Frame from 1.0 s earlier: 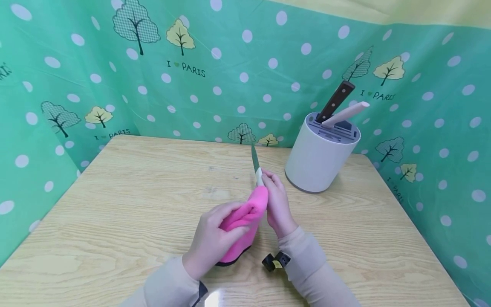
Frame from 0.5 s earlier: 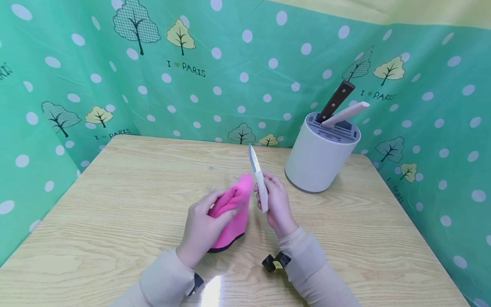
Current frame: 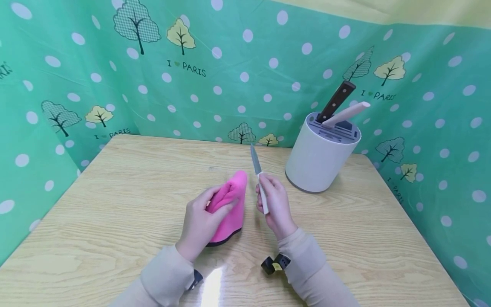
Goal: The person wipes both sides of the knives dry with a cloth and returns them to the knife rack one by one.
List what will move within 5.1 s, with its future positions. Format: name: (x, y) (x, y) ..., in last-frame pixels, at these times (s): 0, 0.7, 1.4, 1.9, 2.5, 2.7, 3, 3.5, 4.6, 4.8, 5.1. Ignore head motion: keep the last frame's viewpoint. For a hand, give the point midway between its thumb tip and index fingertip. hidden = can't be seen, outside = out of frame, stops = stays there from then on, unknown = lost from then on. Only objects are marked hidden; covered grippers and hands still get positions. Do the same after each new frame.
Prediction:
pink cloth with black trim: (227, 209) (226, 205) (228, 197) (231, 197) (235, 199) (238, 202) (243, 206) (252, 217) (251, 215) (250, 214) (245, 209)
small white-handled knife: (259, 178) (259, 180) (253, 181) (248, 186) (251, 193) (254, 196) (254, 166) (266, 172) (268, 173) (267, 174) (259, 168)
left hand: (228, 197) (227, 192) (229, 184) (233, 184) (239, 190) (241, 192) (246, 199) (256, 212) (254, 206) (252, 204) (246, 196)
right hand: (256, 176) (252, 176) (247, 181) (242, 187) (245, 186) (249, 186) (254, 187) (263, 171) (264, 174) (261, 178) (254, 186)

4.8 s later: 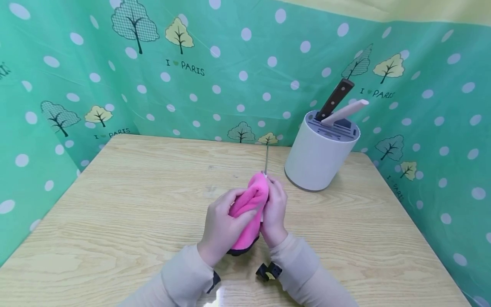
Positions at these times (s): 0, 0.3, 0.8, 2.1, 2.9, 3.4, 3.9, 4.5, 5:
pink cloth with black trim: (249, 212) (243, 208) (240, 205) (220, 214) (199, 220) (191, 223) (190, 223) (189, 222) hidden
small white-handled knife: (265, 173) (257, 167) (259, 189) (337, 141) (378, 126) (384, 123) (383, 120) (367, 122) hidden
left hand: (250, 202) (245, 194) (242, 190) (214, 194) (194, 196) (188, 200) (185, 202) (184, 203) unknown
right hand: (260, 176) (253, 185) (257, 177) (337, 140) (386, 131) (391, 125) (389, 122) (370, 123) unknown

